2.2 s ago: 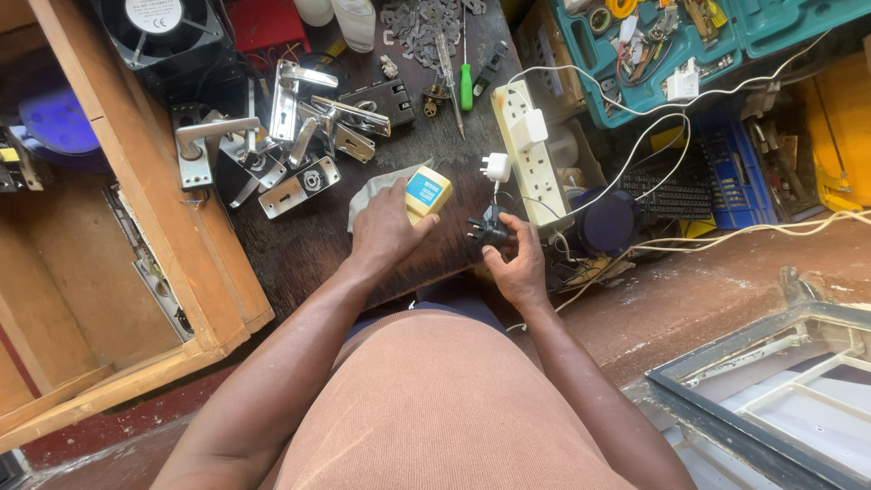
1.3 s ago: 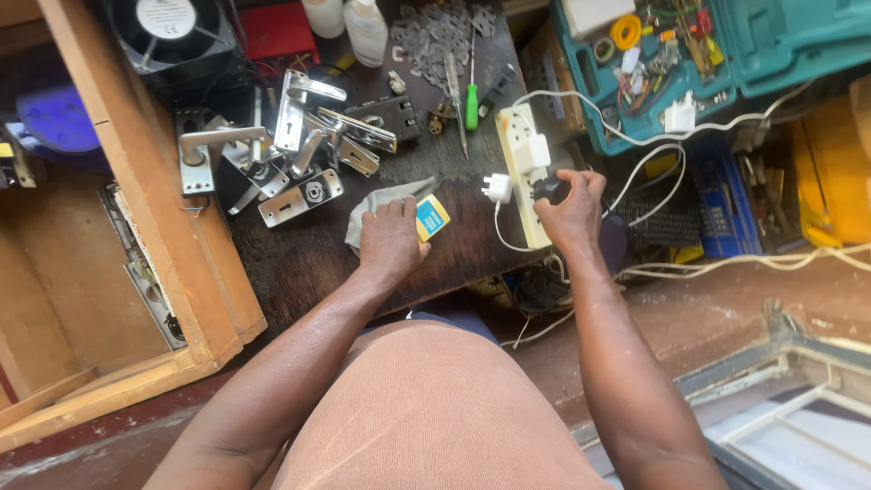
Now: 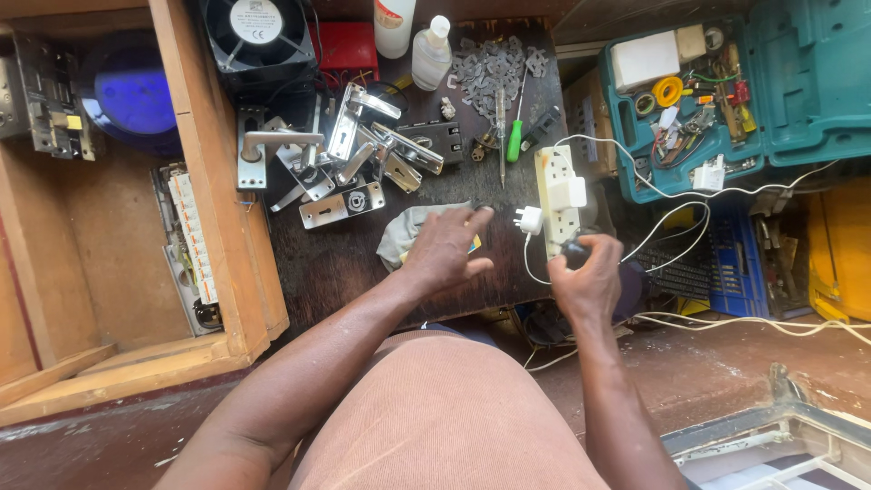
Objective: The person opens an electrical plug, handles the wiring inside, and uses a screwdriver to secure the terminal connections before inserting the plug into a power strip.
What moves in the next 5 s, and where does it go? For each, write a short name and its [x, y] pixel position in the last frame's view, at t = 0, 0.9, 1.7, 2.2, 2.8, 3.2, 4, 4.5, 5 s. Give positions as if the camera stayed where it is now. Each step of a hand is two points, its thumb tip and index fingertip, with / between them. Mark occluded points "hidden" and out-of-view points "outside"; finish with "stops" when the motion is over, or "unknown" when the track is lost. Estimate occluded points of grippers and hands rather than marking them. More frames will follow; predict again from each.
black plug adapter: [574, 252] [500, 222] [500, 211] [497, 204] [500, 202] [500, 204] [498, 210] [506, 222] [502, 225]
white charger with cable: [569, 193] [568, 195] [569, 198] [564, 198] [563, 196] [574, 196] [578, 221] [568, 220] [558, 230]
left hand: [491, 267]/[489, 207] [512, 252]/[506, 203] [512, 238]/[501, 188] [512, 232]/[495, 183] [516, 229]/[499, 180] [515, 230]/[500, 183] [515, 238]/[500, 187] [511, 252]/[512, 202] [510, 253]/[509, 202]
right hand: [562, 259]/[585, 244] [566, 188]/[576, 182] [564, 191]/[573, 188] [550, 205]/[573, 188] [551, 202]/[575, 198] [570, 198]/[582, 197] [578, 224]/[593, 216] [564, 226]/[585, 216] [552, 234]/[576, 226]

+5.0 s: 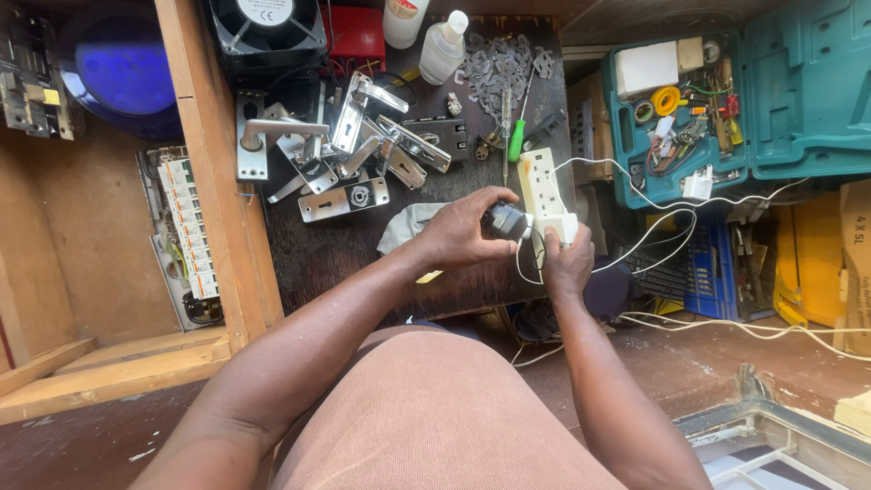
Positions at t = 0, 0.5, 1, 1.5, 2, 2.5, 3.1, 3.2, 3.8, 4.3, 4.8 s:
black plug adapter: [505, 222] [505, 225] [502, 222] [495, 207] [498, 200] [494, 211] [491, 217] [489, 217] [487, 215] [491, 220] [493, 222]
white charger with cable: [557, 229] [556, 225] [558, 218] [563, 209] stops
cream power strip: [547, 212] [545, 208] [547, 203] [549, 197] stops
left hand: [512, 252]/[512, 199] [512, 256]/[513, 205] [509, 253]/[509, 198] [505, 237]/[501, 186] [507, 232]/[502, 177] [501, 242]/[501, 190] [496, 250]/[498, 197] [495, 252]/[497, 198] [499, 246]/[488, 195] [473, 219]/[484, 195] [482, 227]/[478, 220]
right hand: [547, 230]/[570, 223] [544, 225]/[568, 218] [545, 219]/[572, 210] [551, 209]/[571, 210] [547, 212]/[571, 209] [610, 227]/[609, 215] [557, 232]/[578, 216] [553, 227]/[573, 207] [485, 238]/[503, 201] [511, 211]/[502, 225] [520, 205]/[498, 219]

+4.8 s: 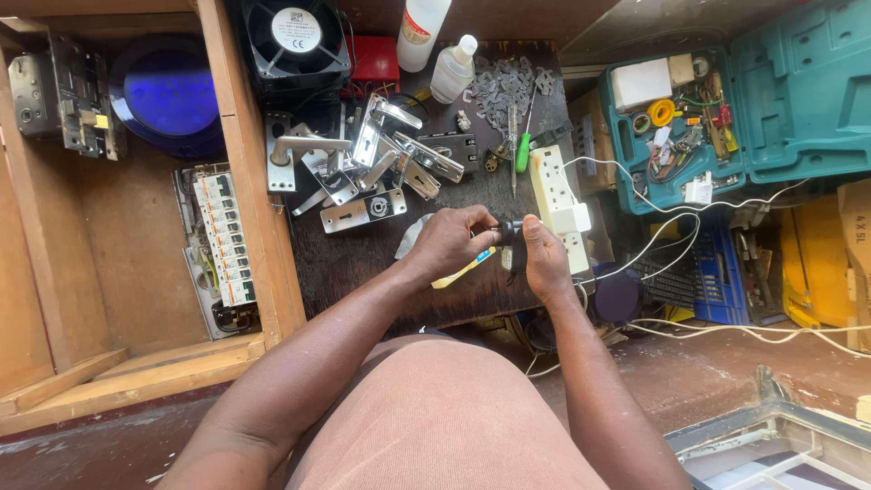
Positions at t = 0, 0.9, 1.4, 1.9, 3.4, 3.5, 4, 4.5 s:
yellow voltage protector with blue label: [460, 271] [460, 271] [460, 271] [460, 271] [437, 255] [436, 254] [449, 255] [435, 255]
black plug adapter: [506, 235] [507, 238] [525, 239] [510, 241] [509, 238] [511, 245] [505, 253] [489, 238]
left hand: [496, 240]/[492, 234] [490, 244]/[498, 221] [482, 234]/[489, 213] [482, 237]/[487, 220] [417, 258]/[432, 227] [414, 256]/[429, 225] [451, 269]/[449, 221] [465, 265]/[466, 230]
right hand: [532, 219]/[511, 234] [523, 224]/[508, 234] [530, 222]/[529, 223] [515, 235]/[517, 220] [494, 232]/[522, 232] [496, 241]/[522, 237] [493, 254]/[512, 237] [487, 234]/[504, 224]

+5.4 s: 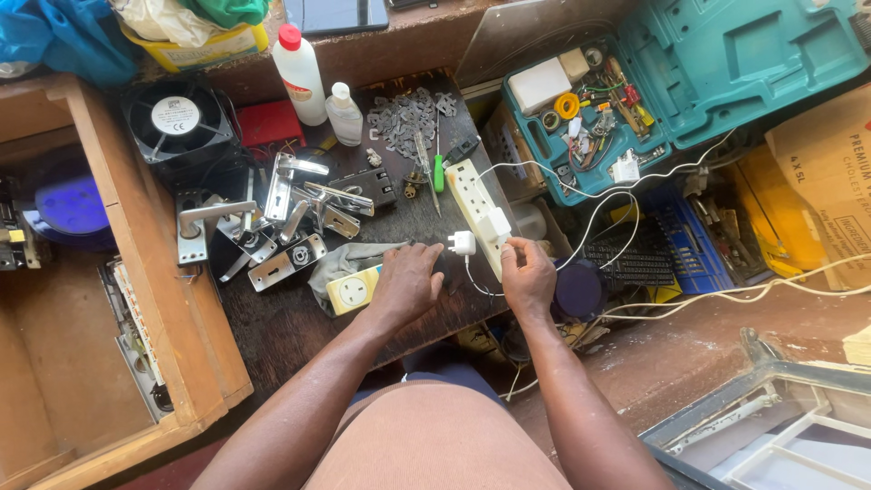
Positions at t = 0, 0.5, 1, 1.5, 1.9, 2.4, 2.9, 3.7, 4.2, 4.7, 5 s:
left hand: [441, 277]/[439, 245] [444, 263]/[443, 238] [479, 239]/[487, 224] [516, 197]/[520, 183] [511, 183]/[513, 173] [529, 175]/[533, 164] [528, 169]/[532, 158] [464, 243]/[469, 226] [455, 242]/[464, 234] [449, 251]/[458, 235] [448, 263]/[452, 246]
right hand: [505, 246]/[510, 240] [529, 239]/[529, 231] [602, 160]/[603, 159] [627, 132]/[631, 126] [645, 137]/[643, 127] [629, 128]/[634, 126] [623, 122]/[623, 114] [485, 257]/[491, 234] [498, 276]/[513, 253] [480, 248]/[498, 231] [482, 256]/[497, 237]

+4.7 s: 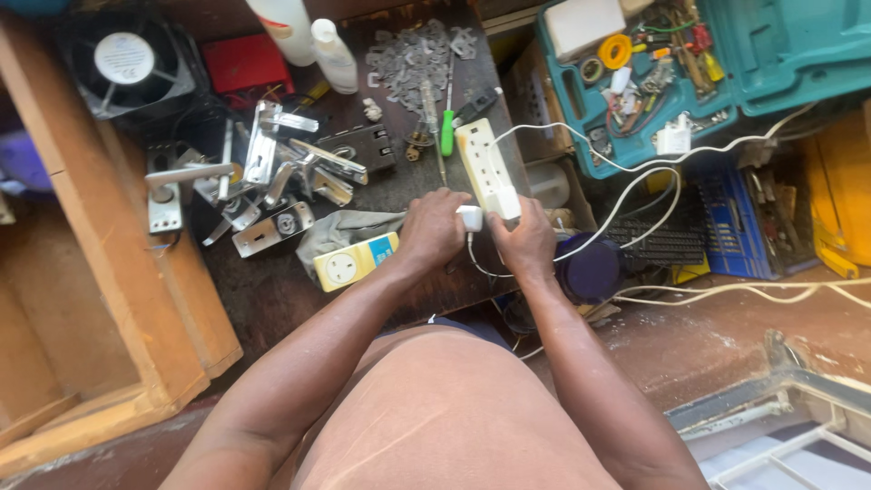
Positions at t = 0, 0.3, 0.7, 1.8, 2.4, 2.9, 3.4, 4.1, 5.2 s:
white charger with cable: [504, 204] [500, 208] [503, 212] [505, 206] [510, 202] [521, 168] [501, 174] [503, 178] [499, 182]
cream power strip: [490, 184] [492, 202] stops
left hand: [455, 216]/[466, 199] [452, 229]/[459, 210] [443, 230]/[446, 209] [425, 238]/[424, 213] [438, 238]/[441, 217] [428, 239]/[428, 217] [429, 240]/[426, 216] [434, 240]/[431, 216] [432, 251]/[428, 228]
right hand: [490, 214]/[512, 196] [491, 223]/[510, 203] [494, 221]/[513, 205] [499, 221]/[521, 201] [504, 211]/[526, 204] [522, 176]/[534, 169] [498, 183]/[518, 172] [491, 184]/[530, 183] [484, 199]/[522, 181]

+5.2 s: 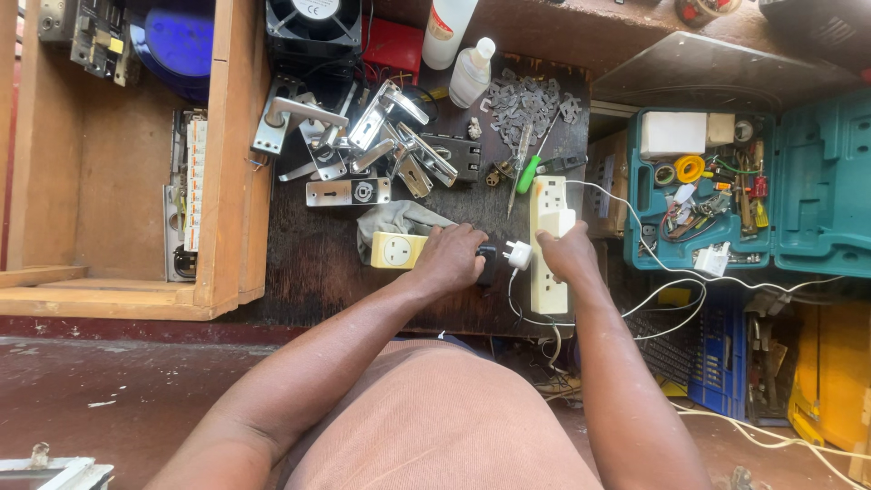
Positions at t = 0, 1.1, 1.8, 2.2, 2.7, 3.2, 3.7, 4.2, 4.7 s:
yellow voltage protector with blue label: [404, 252] [404, 252] [404, 252] [404, 252] [404, 252] [404, 252] [404, 252] [425, 252] [449, 236]
black plug adapter: [486, 261] [486, 261] [486, 261] [486, 261] [486, 261] [486, 261] [486, 261] [465, 261] [488, 255]
left hand: [480, 259]/[481, 238] [479, 262]/[480, 239] [483, 258]/[485, 235] [491, 257]/[493, 234] [492, 255]/[495, 234] [493, 254]/[495, 231] [476, 228]/[490, 218] [413, 272]/[424, 229] [440, 262]/[439, 224]
right hand: [540, 232]/[574, 231] [565, 259]/[564, 254] [536, 273]/[561, 259] [537, 268]/[563, 255] [565, 231]/[580, 232] [577, 218]/[575, 221] [593, 216]/[586, 227] [448, 275]/[458, 239] [462, 260]/[482, 211]

